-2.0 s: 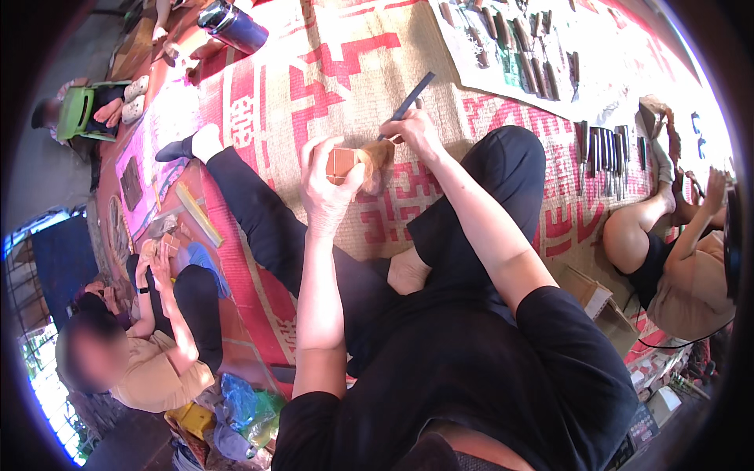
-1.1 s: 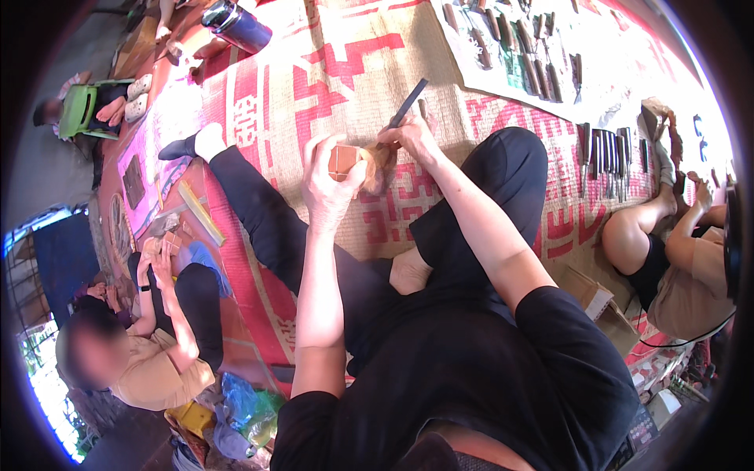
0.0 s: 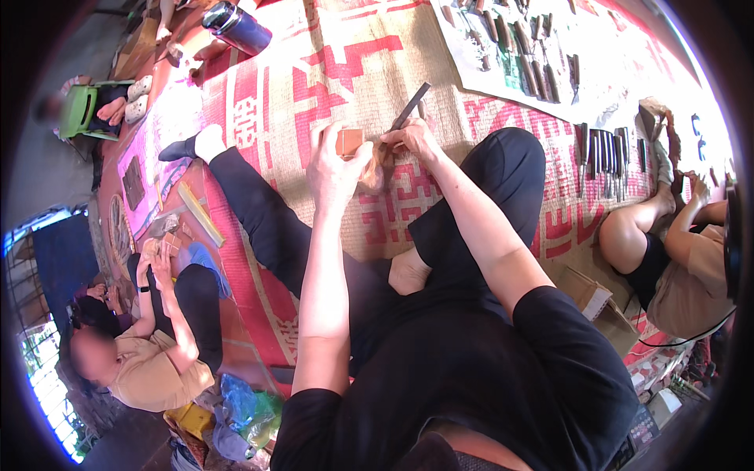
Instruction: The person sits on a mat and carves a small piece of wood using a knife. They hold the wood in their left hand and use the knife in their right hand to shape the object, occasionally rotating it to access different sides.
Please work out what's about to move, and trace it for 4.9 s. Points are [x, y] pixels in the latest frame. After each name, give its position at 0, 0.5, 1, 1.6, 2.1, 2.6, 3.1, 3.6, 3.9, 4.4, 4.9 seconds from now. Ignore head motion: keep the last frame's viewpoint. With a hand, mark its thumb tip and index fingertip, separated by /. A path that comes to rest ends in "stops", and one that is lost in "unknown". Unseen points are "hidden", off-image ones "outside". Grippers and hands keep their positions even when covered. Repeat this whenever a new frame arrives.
carved wooden figure: [363, 154] [362, 155] [361, 154] [348, 159] [350, 159] [350, 159] [348, 158] [341, 160] [342, 160] [342, 160] [348, 158]
left hand: [366, 146]/[344, 126] [366, 146]/[343, 126] [366, 146]/[343, 126] [342, 145]/[319, 128] [343, 145]/[320, 129] [342, 143]/[319, 129] [338, 143]/[316, 129] [326, 143]/[306, 131] [327, 143]/[307, 132] [327, 143]/[307, 131] [340, 142]/[316, 128]
right hand: [384, 136]/[386, 136] [390, 128]/[393, 131] [387, 132]/[389, 134] [379, 136]/[378, 133] [381, 129]/[381, 128] [378, 131]/[378, 132] [383, 125]/[384, 124] [374, 137]/[371, 133] [377, 135]/[374, 130] [372, 141]/[369, 135] [380, 128]/[380, 126]

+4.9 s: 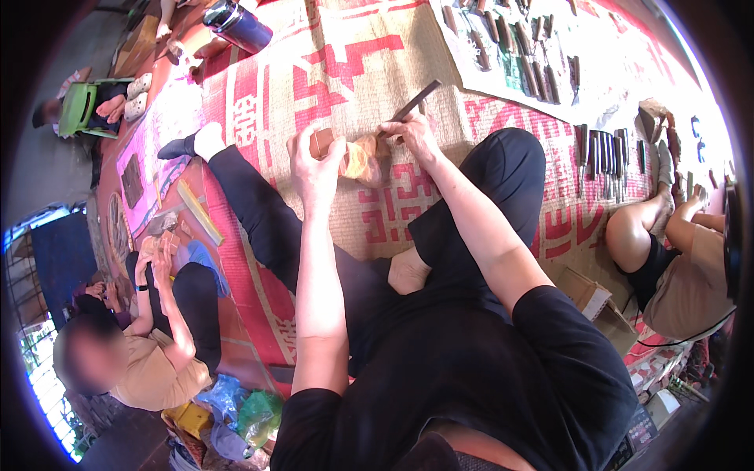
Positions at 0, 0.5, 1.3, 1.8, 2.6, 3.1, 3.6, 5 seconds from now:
left hand: [341, 141]/[317, 127] [352, 140]/[326, 125] [350, 139]/[325, 124] [354, 141]/[329, 124] [356, 142]/[332, 124] [362, 144]/[339, 124] [361, 146]/[339, 125] [352, 148]/[329, 128]

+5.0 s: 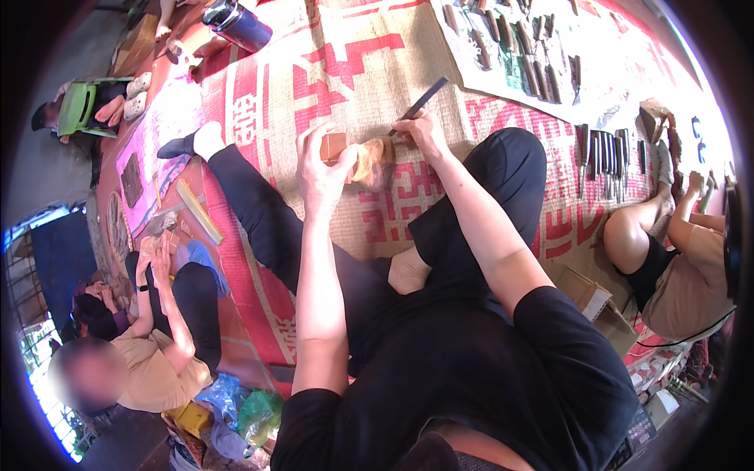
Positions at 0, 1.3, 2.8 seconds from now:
carved wooden figure: [356, 158] [351, 158] [336, 161]
long dark carving knife: [417, 106] [402, 112] [402, 111]
left hand: [353, 147]/[330, 127] [347, 145]/[323, 129] [348, 183]/[341, 167]
right hand: [390, 124]/[393, 124] [380, 138]/[378, 135] [380, 139]/[378, 134]

